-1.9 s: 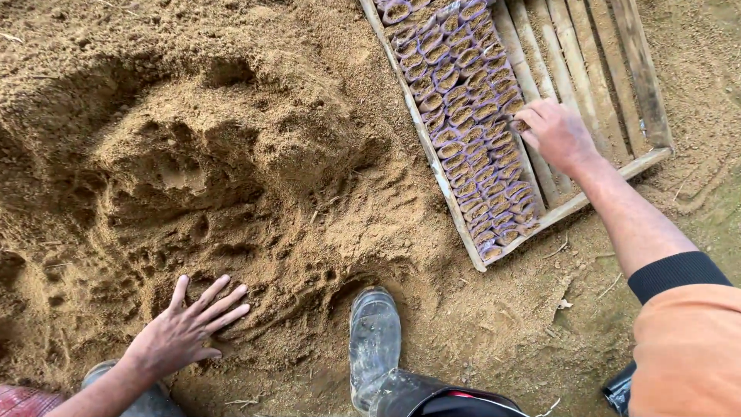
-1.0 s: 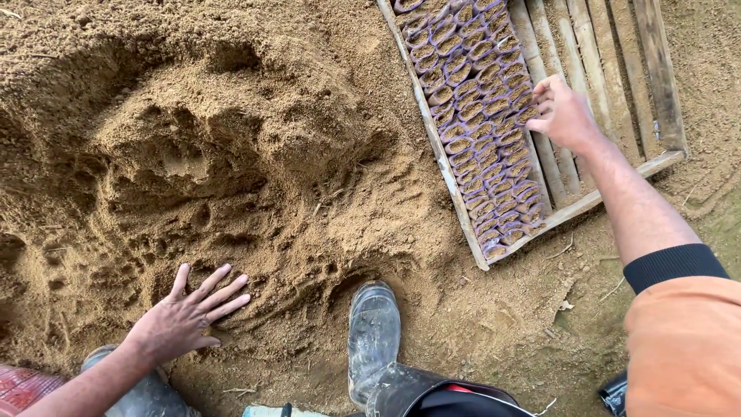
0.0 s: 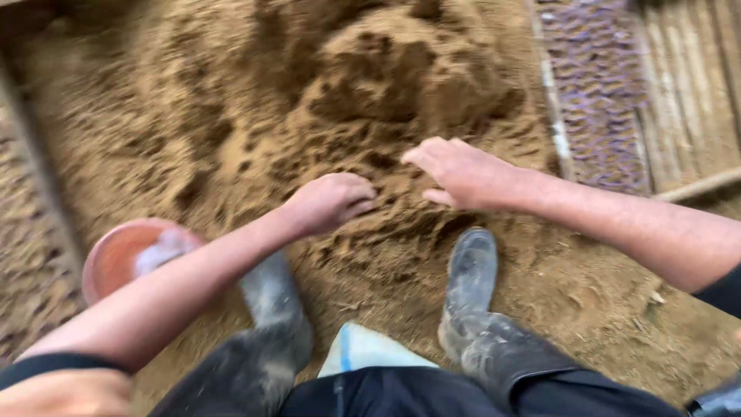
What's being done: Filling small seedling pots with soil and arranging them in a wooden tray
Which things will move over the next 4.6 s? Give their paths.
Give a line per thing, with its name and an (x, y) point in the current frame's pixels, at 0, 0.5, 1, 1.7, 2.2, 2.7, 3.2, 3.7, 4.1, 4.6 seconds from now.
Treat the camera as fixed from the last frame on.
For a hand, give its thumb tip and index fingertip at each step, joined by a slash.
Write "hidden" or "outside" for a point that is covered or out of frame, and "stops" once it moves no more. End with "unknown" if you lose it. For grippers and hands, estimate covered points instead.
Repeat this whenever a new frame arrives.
small clear plastic seedling bag: hidden hidden hidden hidden hidden hidden hidden hidden (216, 223) (184, 213)
left hand: (376, 208)/(376, 203) (350, 192)/(350, 195) (305, 148)/(363, 150) (311, 136)/(350, 152) (205, 223)/(201, 224) (230, 240)/(226, 232) (216, 227)/(227, 225) (237, 241)/(241, 231) (224, 232)/(222, 228) (185, 207)/(185, 210)
right hand: (424, 196)/(407, 157) (393, 228)/(404, 210) (363, 223)/(333, 200) (375, 195)/(352, 164) (360, 193)/(365, 172) (373, 189)/(371, 175) (372, 189)/(370, 175) (373, 188)/(371, 175) (371, 189)/(370, 175) (381, 179)/(377, 172)

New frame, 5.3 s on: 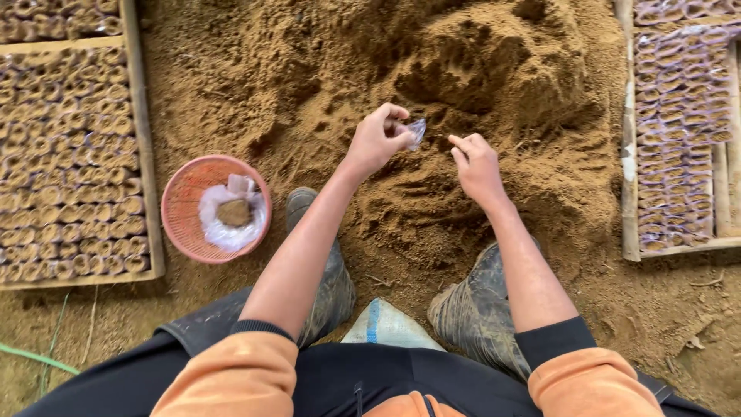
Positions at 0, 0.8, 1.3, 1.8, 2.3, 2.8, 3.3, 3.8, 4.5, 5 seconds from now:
small clear plastic seedling bag: (415, 133) (403, 142) (401, 145) (407, 145) (417, 138) (423, 140) (418, 146) (421, 156) (424, 162) (420, 151)
left hand: (415, 138)/(411, 117) (397, 140)/(399, 142) (396, 142)/(398, 144) (402, 145)/(403, 147) (412, 134)/(414, 135) (423, 121)/(429, 109) (404, 113)/(404, 97) (423, 142)/(423, 122) (421, 148)/(417, 120) (427, 149)/(414, 116)
right hand: (455, 150)/(449, 140) (453, 144)/(457, 172) (442, 159)/(441, 158) (461, 164)/(446, 148) (421, 148)/(418, 152) (432, 150)/(435, 155) (434, 156)/(435, 161) (423, 162)/(424, 163) (434, 159)/(434, 165) (436, 149)/(432, 154)

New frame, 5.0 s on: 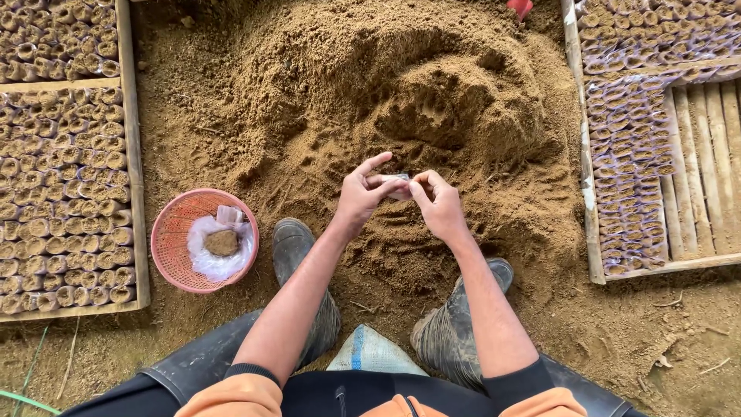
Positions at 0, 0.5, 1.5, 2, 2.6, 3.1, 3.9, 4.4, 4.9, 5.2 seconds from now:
small clear plastic seedling bag: (397, 185) (393, 174) (376, 150) (411, 202) (402, 199) (397, 200) (399, 200) (390, 197) stops
left hand: (403, 184)/(391, 153) (391, 171)/(379, 142) (369, 140)/(371, 114) (409, 223)/(405, 223) (410, 214)/(404, 216) (398, 221)/(391, 220) (396, 212)/(390, 218) (387, 212)/(383, 219) (386, 213)/(383, 223) (390, 211)/(386, 218)
right hand: (411, 184)/(408, 188) (390, 194)/(398, 170) (408, 207)/(404, 181) (424, 194)/(423, 176) (421, 220)/(394, 186) (421, 231)/(423, 181) (417, 221)/(389, 184) (406, 233)/(411, 184) (410, 209)/(406, 192) (415, 223)/(384, 190)

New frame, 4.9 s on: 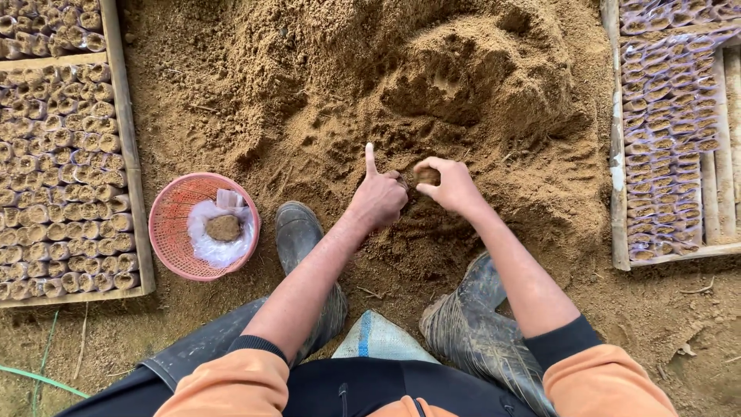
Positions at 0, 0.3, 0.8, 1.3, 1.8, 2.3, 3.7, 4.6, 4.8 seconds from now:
right hand: (421, 192)/(416, 174) (425, 208)/(392, 173) (408, 209)/(415, 172) (413, 205)/(396, 175) (429, 195)/(415, 160) (421, 200)/(417, 180) (428, 211)/(395, 166) (421, 195)/(406, 171) (423, 212)/(394, 176)

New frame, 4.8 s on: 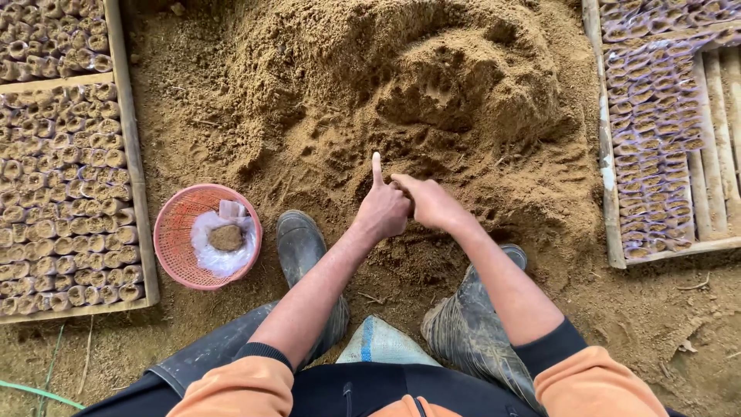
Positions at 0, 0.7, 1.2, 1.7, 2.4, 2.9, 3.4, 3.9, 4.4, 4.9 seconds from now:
left hand: (397, 207)/(393, 214) (395, 210)/(391, 215) (399, 208)/(394, 211) (399, 210)/(393, 213) (400, 206)/(398, 212) (398, 208)/(393, 211) (404, 209)/(395, 210) (397, 211)/(388, 214) (401, 206)/(395, 208) (391, 187)/(400, 186)
right hand: (420, 215)/(392, 181) (425, 193)/(416, 184) (418, 204)/(395, 174) (420, 204)/(415, 190) (422, 207)/(395, 167) (418, 201)/(413, 186) (423, 219)/(389, 175) (417, 206)/(412, 189) (420, 215)/(392, 181) (414, 194)/(402, 173)

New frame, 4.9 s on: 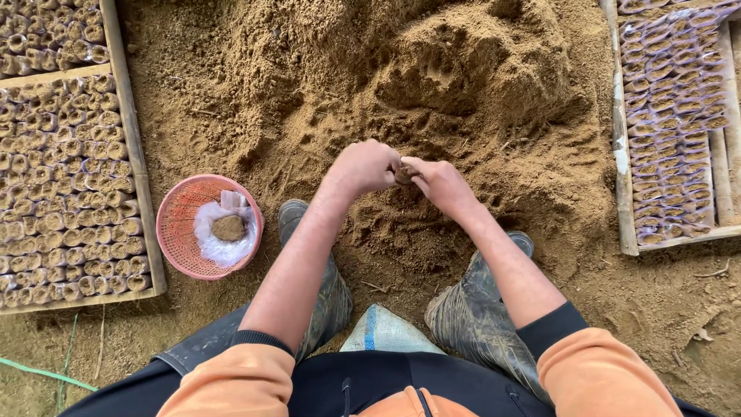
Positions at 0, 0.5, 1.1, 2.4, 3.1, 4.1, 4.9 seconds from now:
left hand: (390, 175)/(399, 173) (425, 189)/(427, 169) (427, 184)/(423, 175) (436, 183)/(432, 180) (427, 185)/(429, 180) (427, 195)/(427, 187) (423, 187)/(427, 181)
right hand: (414, 182)/(401, 160) (425, 169)/(413, 157) (434, 160)/(408, 156) (437, 157)/(427, 160) (452, 160)/(399, 167) stops

